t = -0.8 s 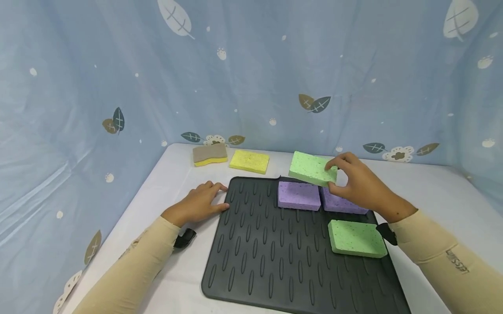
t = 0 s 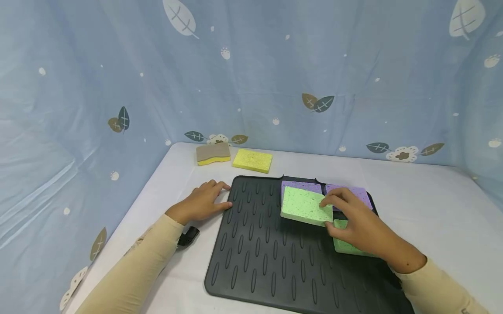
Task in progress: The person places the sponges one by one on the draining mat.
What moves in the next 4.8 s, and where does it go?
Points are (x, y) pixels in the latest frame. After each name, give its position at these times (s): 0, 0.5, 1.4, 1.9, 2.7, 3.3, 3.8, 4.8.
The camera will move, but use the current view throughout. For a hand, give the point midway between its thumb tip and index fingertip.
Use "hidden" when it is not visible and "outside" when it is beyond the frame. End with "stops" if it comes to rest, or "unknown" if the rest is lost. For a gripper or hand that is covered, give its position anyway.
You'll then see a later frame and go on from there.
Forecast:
green sponge: (307, 206) (305, 225) (306, 230) stops
right hand: (324, 219) (323, 236) (321, 243) (320, 243) (338, 221) (369, 199) (379, 207) (379, 223)

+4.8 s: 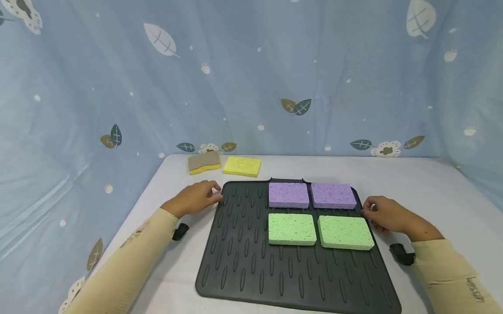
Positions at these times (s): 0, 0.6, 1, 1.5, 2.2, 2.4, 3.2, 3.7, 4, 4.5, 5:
gray and yellow scrub sponge: (204, 162) (205, 161) (205, 161) (205, 161) (206, 161) (206, 159) (220, 167) (235, 178) (237, 185) (239, 192) (239, 195)
left hand: (218, 195) (211, 161) (208, 160) (206, 159) (206, 159) (206, 156) (218, 167) (234, 179) (238, 187) (241, 194) (242, 197)

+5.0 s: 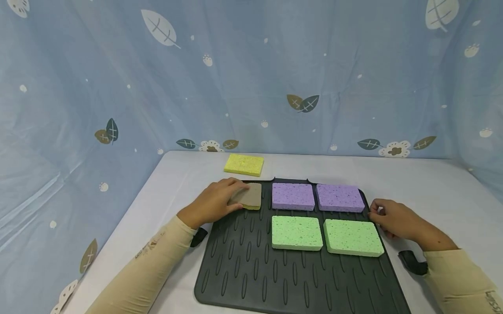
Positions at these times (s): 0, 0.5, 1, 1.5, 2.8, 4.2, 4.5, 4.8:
left hand: (244, 198) (244, 199) (245, 198) (244, 198) (236, 187) (240, 165) stops

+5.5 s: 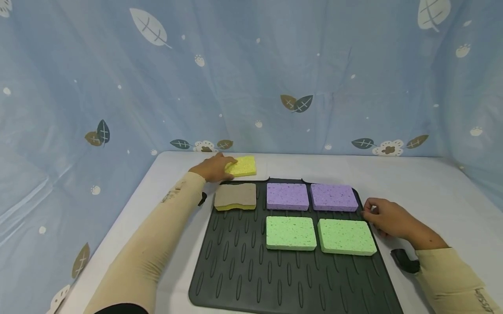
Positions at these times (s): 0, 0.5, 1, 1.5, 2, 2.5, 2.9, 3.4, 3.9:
yellow sponge: (238, 167) (237, 167) (230, 162) (228, 178) (233, 207) (235, 225) (236, 230) stops
left hand: (233, 170) (231, 170) (226, 166) (224, 183) (226, 213) (228, 230) (231, 235) stops

